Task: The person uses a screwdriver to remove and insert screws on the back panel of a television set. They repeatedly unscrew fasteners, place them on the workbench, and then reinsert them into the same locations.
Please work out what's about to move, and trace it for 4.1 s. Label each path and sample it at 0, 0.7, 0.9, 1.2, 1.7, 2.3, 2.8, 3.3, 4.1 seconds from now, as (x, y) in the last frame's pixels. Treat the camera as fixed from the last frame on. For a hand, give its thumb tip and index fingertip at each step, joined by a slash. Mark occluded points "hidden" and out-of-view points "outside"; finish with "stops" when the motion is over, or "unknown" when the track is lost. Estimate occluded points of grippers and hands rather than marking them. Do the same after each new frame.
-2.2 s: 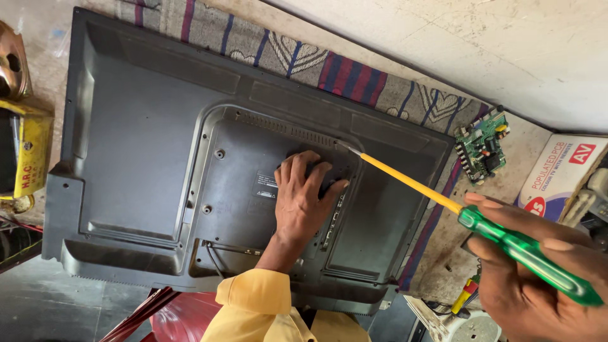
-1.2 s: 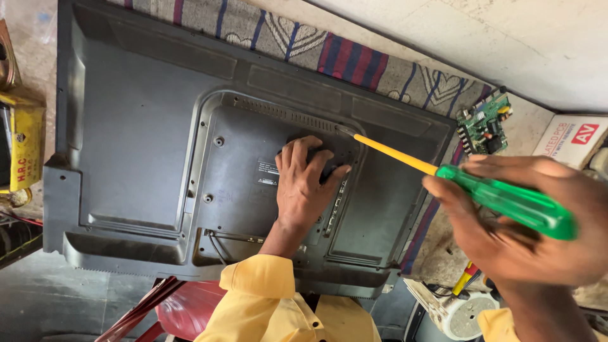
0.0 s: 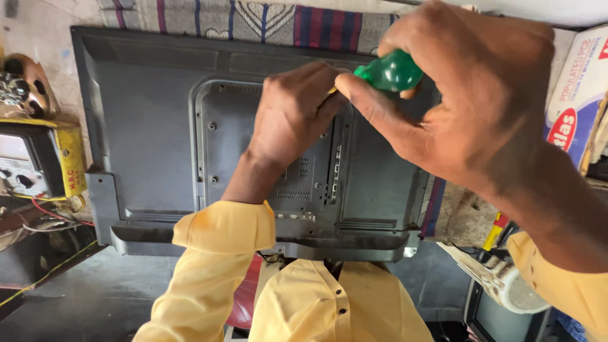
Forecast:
green-handled screwdriver with yellow shaft: (366, 74) (359, 73) (357, 67) (356, 65) (352, 74) (373, 62) (441, 152) outside outside
left hand: (340, 94)/(347, 66) (326, 104)/(344, 65) (325, 102)/(342, 76) (324, 97)/(335, 79) (333, 96)/(332, 83) (322, 130)/(307, 98) (331, 116)/(332, 88) (467, 159)/(480, 148) (464, 161)/(475, 152)
right hand: (358, 99)/(391, 30) (353, 101)/(376, 41) (351, 98)/(367, 41) (333, 98)/(338, 1) (351, 90)/(372, 49) (361, 67)/(383, 23) (409, 164)/(461, 132) outside outside

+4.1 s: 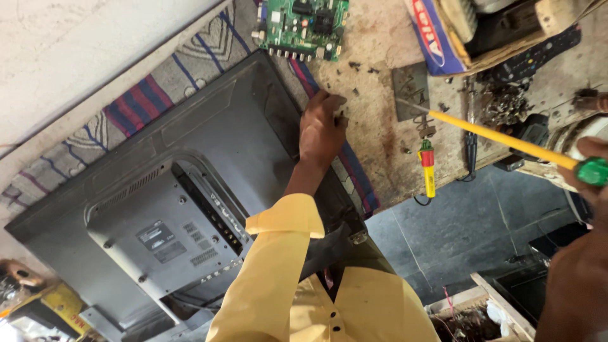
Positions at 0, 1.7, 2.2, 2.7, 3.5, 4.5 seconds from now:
green-handled screwdriver with yellow shaft: (541, 152) (261, 201) (70, 237) outside outside outside
small dark screw: hidden (149, 216) (77, 238) outside outside hidden
left hand: (343, 117)/(344, 101) (142, 219)/(150, 215) (71, 244)/(79, 233) (91, 225)/(94, 214) (92, 226)/(90, 217) (6, 257)/outside
right hand: outside/(585, 177) (291, 210)/(287, 188) (62, 274)/(68, 236) outside outside outside

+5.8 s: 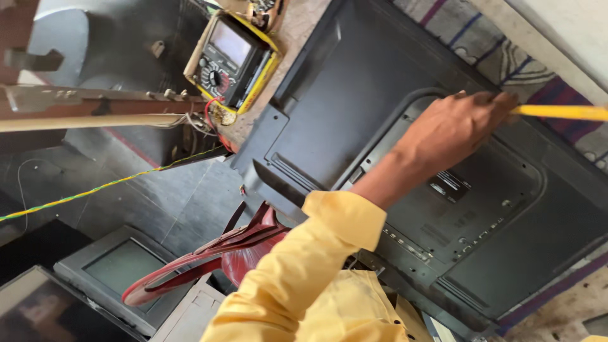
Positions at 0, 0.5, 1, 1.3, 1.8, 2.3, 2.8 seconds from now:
green-handled screwdriver with yellow shaft: (595, 107) (578, 104) outside outside outside outside outside
left hand: (492, 117)/(505, 98) (479, 111)/(488, 101) (448, 132)/(452, 99) (439, 134)/(450, 117) (506, 185)/(519, 173) outside outside

